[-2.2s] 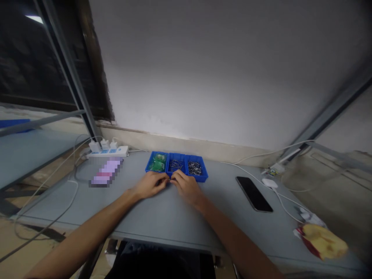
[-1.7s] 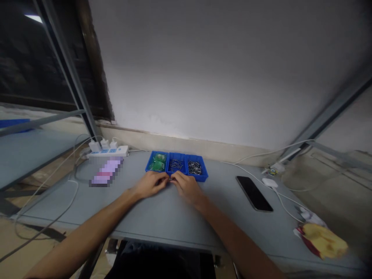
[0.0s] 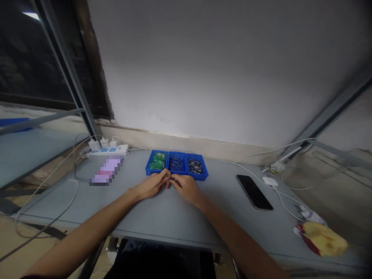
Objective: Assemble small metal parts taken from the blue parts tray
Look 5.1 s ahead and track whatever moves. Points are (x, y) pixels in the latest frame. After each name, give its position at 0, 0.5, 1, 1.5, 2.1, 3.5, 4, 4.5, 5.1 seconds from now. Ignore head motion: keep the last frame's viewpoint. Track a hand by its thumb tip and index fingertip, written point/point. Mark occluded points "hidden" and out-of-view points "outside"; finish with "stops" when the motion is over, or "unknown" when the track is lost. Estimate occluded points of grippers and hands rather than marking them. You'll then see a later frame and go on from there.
small metal pin: (171, 178) (170, 178) (171, 178) (170, 178) (171, 178) (170, 178) (182, 164) hidden hidden
left hand: (170, 178)/(168, 182) (168, 177)/(168, 180) (168, 180)/(167, 184) (167, 179)/(167, 184) (167, 180)/(166, 184) (167, 181)/(167, 185) (166, 176)/(166, 179) (163, 185)/(164, 186) (169, 182)/(169, 182)
right hand: (170, 181)/(170, 183) (172, 178)/(171, 179) (170, 178)/(173, 181) (172, 177)/(172, 178) (171, 178)/(172, 178) (170, 178)/(172, 181) (181, 166)/(181, 162) (169, 187)/(170, 190) (170, 181)/(169, 183)

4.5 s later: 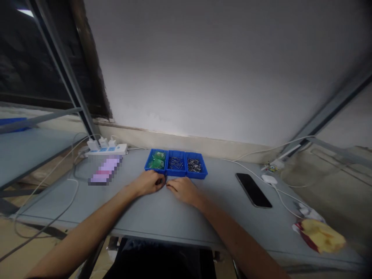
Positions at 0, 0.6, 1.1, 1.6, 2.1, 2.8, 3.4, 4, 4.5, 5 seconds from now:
left hand: (162, 184)/(163, 185) (168, 180)/(168, 180) stops
right hand: (168, 186)/(169, 189) (169, 180)/(168, 181) (173, 175)/(170, 175) (174, 174)/(171, 175) (171, 176)/(172, 177) (170, 179)/(171, 177) stops

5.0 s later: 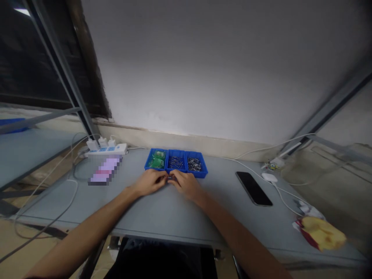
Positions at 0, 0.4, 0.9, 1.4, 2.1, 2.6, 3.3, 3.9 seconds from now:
small metal pin: (169, 177) (170, 177) (170, 174) (178, 166) hidden hidden hidden hidden
left hand: (167, 179)/(167, 183) (167, 179)/(167, 183) (165, 172)/(166, 174) (163, 182)/(164, 183) (169, 179)/(168, 179) stops
right hand: (169, 180)/(171, 178) (169, 179)/(171, 179) (173, 175)/(172, 175) (178, 169)/(176, 164) (171, 178)/(170, 179) (169, 179)/(169, 177) (173, 175)/(171, 174) (172, 176)/(172, 178)

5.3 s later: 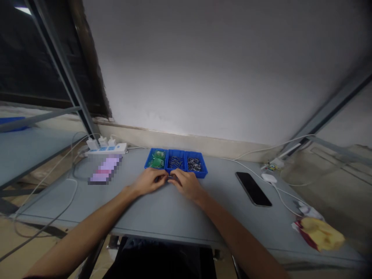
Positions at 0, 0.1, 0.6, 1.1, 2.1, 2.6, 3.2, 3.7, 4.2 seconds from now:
right hand: (169, 178)/(171, 178) (170, 177)/(171, 178) (169, 178)/(171, 178) (179, 172)/(174, 170) (171, 183)/(171, 183) (168, 187)/(170, 183) (172, 180)/(171, 181) stops

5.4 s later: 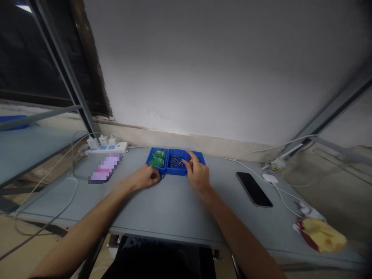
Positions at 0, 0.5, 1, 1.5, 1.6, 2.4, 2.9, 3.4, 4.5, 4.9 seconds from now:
left hand: (158, 179)/(159, 182) (158, 180)/(162, 178) (160, 181)/(161, 183) (159, 180)/(162, 181) (160, 179)/(162, 180) (162, 179)/(162, 181) (164, 178)/(163, 180) (165, 175)/(166, 176) (166, 177)/(166, 177) (165, 179)/(166, 178)
right hand: (185, 161)/(185, 155) (168, 183)/(166, 180) (168, 183)/(168, 183) (169, 183)/(170, 185) (169, 183)/(170, 185) (169, 184)/(170, 186) (176, 173)/(175, 173) unknown

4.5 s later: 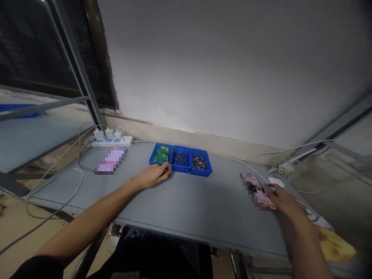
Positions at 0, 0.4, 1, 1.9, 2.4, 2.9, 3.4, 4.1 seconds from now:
small metal pin: hidden hidden (172, 177) (177, 175) (177, 175) (176, 175) (175, 174) (185, 155)
left hand: (170, 173)/(170, 173) (169, 174)/(169, 173) (170, 178)/(171, 176) (173, 176)/(172, 179) (174, 177)/(173, 180) (174, 177)/(174, 180) (174, 176)/(173, 179) (167, 172)/(168, 172)

